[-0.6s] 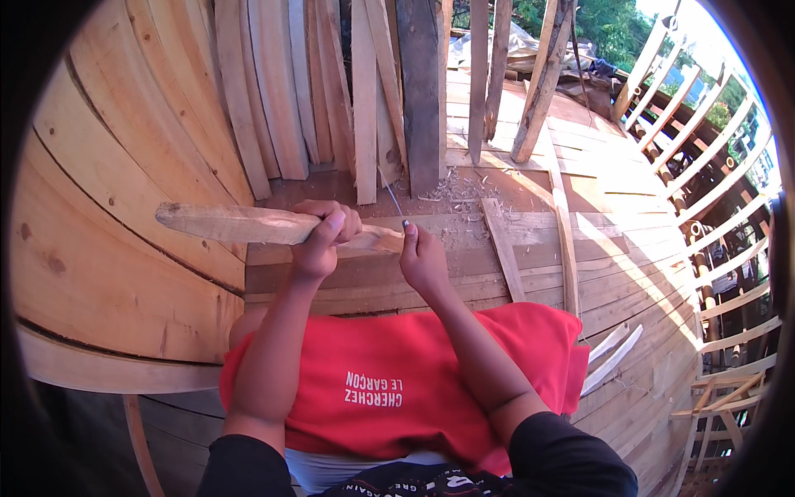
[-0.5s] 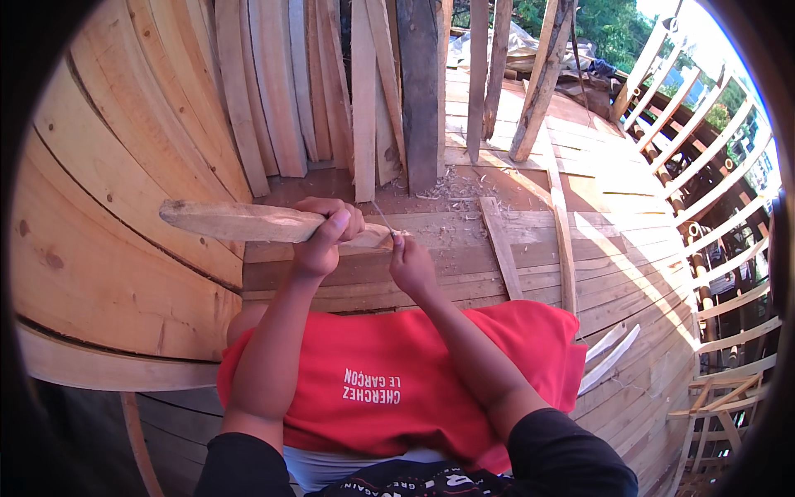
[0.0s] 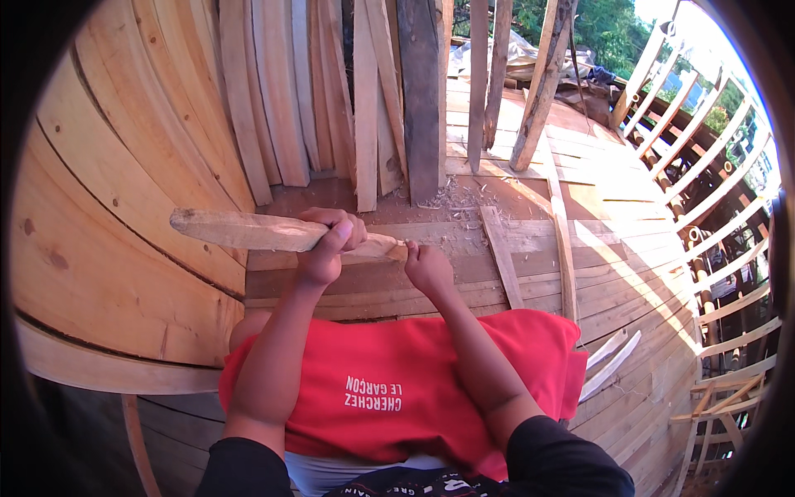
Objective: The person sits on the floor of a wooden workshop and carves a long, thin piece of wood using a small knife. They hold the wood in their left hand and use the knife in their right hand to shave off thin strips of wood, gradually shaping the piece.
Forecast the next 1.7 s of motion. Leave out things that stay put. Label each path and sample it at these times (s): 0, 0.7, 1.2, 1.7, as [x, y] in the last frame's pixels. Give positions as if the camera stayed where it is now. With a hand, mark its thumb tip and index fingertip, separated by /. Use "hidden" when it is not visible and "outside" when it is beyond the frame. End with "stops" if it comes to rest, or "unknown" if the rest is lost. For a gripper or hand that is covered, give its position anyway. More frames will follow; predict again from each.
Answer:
right hand: [413, 242]/[416, 258] [409, 233]/[408, 251] [396, 247]/[400, 263] [404, 242]/[408, 259]

